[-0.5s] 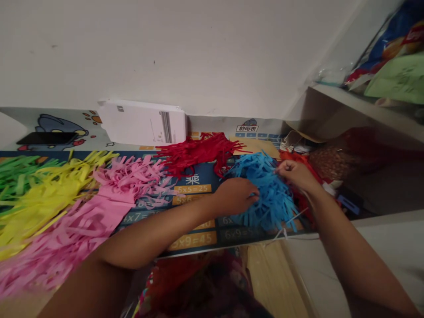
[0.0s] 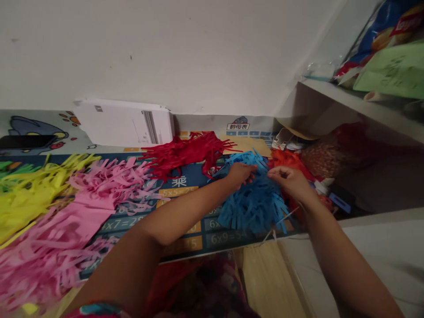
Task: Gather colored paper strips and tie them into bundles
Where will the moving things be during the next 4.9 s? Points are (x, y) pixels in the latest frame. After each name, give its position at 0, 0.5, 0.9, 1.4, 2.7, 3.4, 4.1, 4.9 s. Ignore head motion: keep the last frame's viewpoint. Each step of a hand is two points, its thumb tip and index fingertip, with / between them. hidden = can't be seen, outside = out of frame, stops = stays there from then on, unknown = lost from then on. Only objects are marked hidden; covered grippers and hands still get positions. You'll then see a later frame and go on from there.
blue fringed paper sheet: (255, 187) (253, 188) (252, 187) (251, 188) (252, 189) (251, 188) (253, 186) (269, 162)
left hand: (257, 167)/(258, 174) (257, 170)/(257, 175) (253, 172)/(257, 176) (254, 172)/(255, 176) (253, 174)/(254, 178) (250, 174)/(251, 178) (249, 177)/(252, 178) (258, 187)/(244, 188)
right hand: (267, 174)/(268, 175) (263, 170)/(263, 174) (257, 174)/(256, 173) (256, 175)/(254, 173) (253, 174)/(254, 177) (254, 175)/(255, 179) (260, 173)/(260, 177) (292, 133)/(292, 135)

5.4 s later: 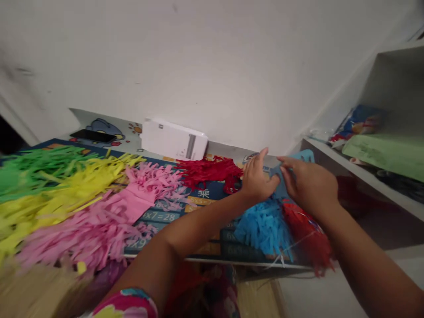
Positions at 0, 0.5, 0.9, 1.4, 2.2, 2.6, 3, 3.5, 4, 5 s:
blue fringed paper sheet: (282, 172) (155, 202) (140, 200) (219, 219) (218, 212) (225, 214) (215, 218) (207, 225) (211, 231) (209, 227)
left hand: (276, 175)/(268, 149) (124, 204)/(144, 183) (114, 221)/(138, 194) (206, 233)/(217, 220) (202, 220)/(213, 208) (218, 213)/(224, 210) (209, 224)/(213, 220) (185, 224)/(195, 219) (207, 245)/(216, 236) (201, 220)/(197, 224)
right hand: (281, 168)/(280, 160) (156, 239)/(144, 224) (116, 246)/(120, 211) (243, 239)/(243, 229) unknown

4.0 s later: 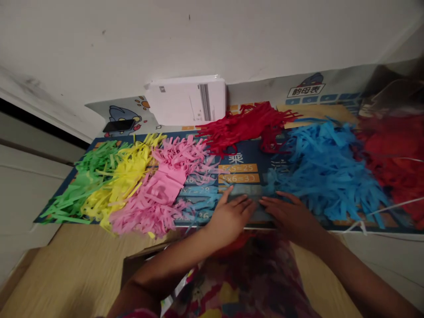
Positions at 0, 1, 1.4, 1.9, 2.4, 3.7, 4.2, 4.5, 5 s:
blue fringed paper sheet: (252, 199) (248, 194) (248, 193) (256, 191) (258, 188) (250, 191) (249, 191) (253, 190) (248, 188)
left hand: (249, 214)/(258, 204) (236, 188)/(234, 192) (237, 187)/(234, 190) (246, 203)/(243, 198) (243, 194)/(244, 193) (238, 189)/(233, 195) (238, 188)/(232, 192) (240, 191)/(241, 187) (243, 190)/(238, 190)
right hand: (274, 212)/(262, 211) (259, 185)/(270, 196) (259, 185)/(270, 195) (276, 200)/(266, 198) (280, 187)/(271, 182) (263, 186)/(271, 194) (263, 186)/(272, 193) (266, 190)/(264, 190) (258, 189)/(258, 189)

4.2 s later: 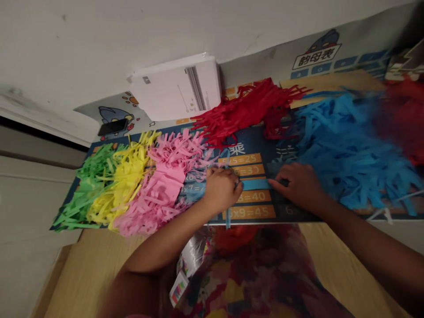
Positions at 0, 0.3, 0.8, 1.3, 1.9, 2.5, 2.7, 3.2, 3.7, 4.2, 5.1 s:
blue fringed paper sheet: (254, 185) (257, 184) (251, 182) (254, 185) (252, 184) (252, 182) (252, 182) (250, 183) (250, 185) (273, 236) (263, 243)
left hand: (241, 182)/(235, 186) (243, 185)/(244, 181) (246, 184)/(241, 185) (237, 186)/(237, 188) (236, 184)/(237, 185) (249, 186)/(247, 184) (251, 187)/(247, 182) (238, 183)/(237, 185) (242, 186)/(246, 186) (261, 243)/(265, 234) (265, 241)/(269, 238)
right hand: (269, 177)/(279, 184) (271, 183)/(270, 183) (263, 181)/(262, 182) (272, 180)/(272, 183) (269, 177)/(270, 179) (257, 182)/(258, 183) (255, 178)/(258, 181) (266, 177)/(267, 179) (259, 180)/(257, 183) (266, 231)/(262, 226) (266, 233)/(270, 230)

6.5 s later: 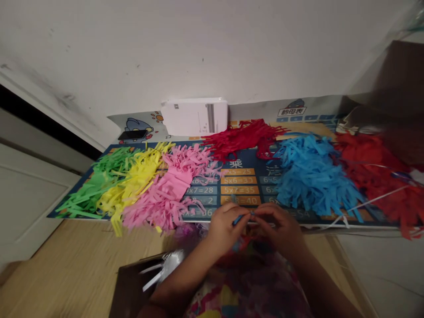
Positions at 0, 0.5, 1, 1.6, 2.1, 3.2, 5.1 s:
blue fringed paper sheet: (246, 218) (252, 220) (247, 219) (249, 219) (256, 218) (239, 225) hidden
thin white string: (376, 199) (376, 199) (376, 199) (376, 199) (376, 199) (364, 198) hidden
left hand: (249, 214)/(251, 215) (253, 218)/(255, 218) (256, 220)/(252, 217) (257, 221)/(255, 218) (255, 217)/(257, 217) (251, 200)/(253, 201) (258, 262)/(256, 260)
right hand: (255, 218)/(254, 216) (257, 218)/(255, 216) (256, 218)/(257, 215) (260, 219)/(261, 219) (260, 217)/(260, 216) (399, 139)/(399, 153) unknown

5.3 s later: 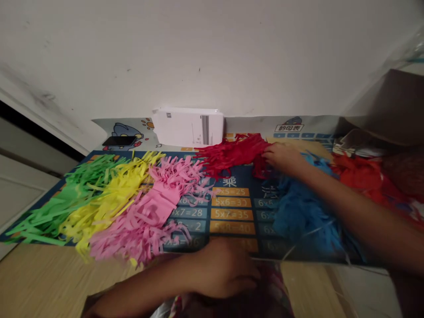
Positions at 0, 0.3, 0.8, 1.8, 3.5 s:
red fringed paper sheet: (233, 153) (235, 150) (248, 147) (199, 119) (126, 218)
left hand: (257, 290)/(256, 287) (247, 225)/(245, 226) (240, 148)/(238, 148) (176, 91)/(183, 89) (94, 192)/(102, 190)
right hand: (264, 157)/(261, 156) (257, 152)/(257, 153) (256, 141)/(256, 143) (214, 180)/(218, 164) (164, 257)/(164, 253)

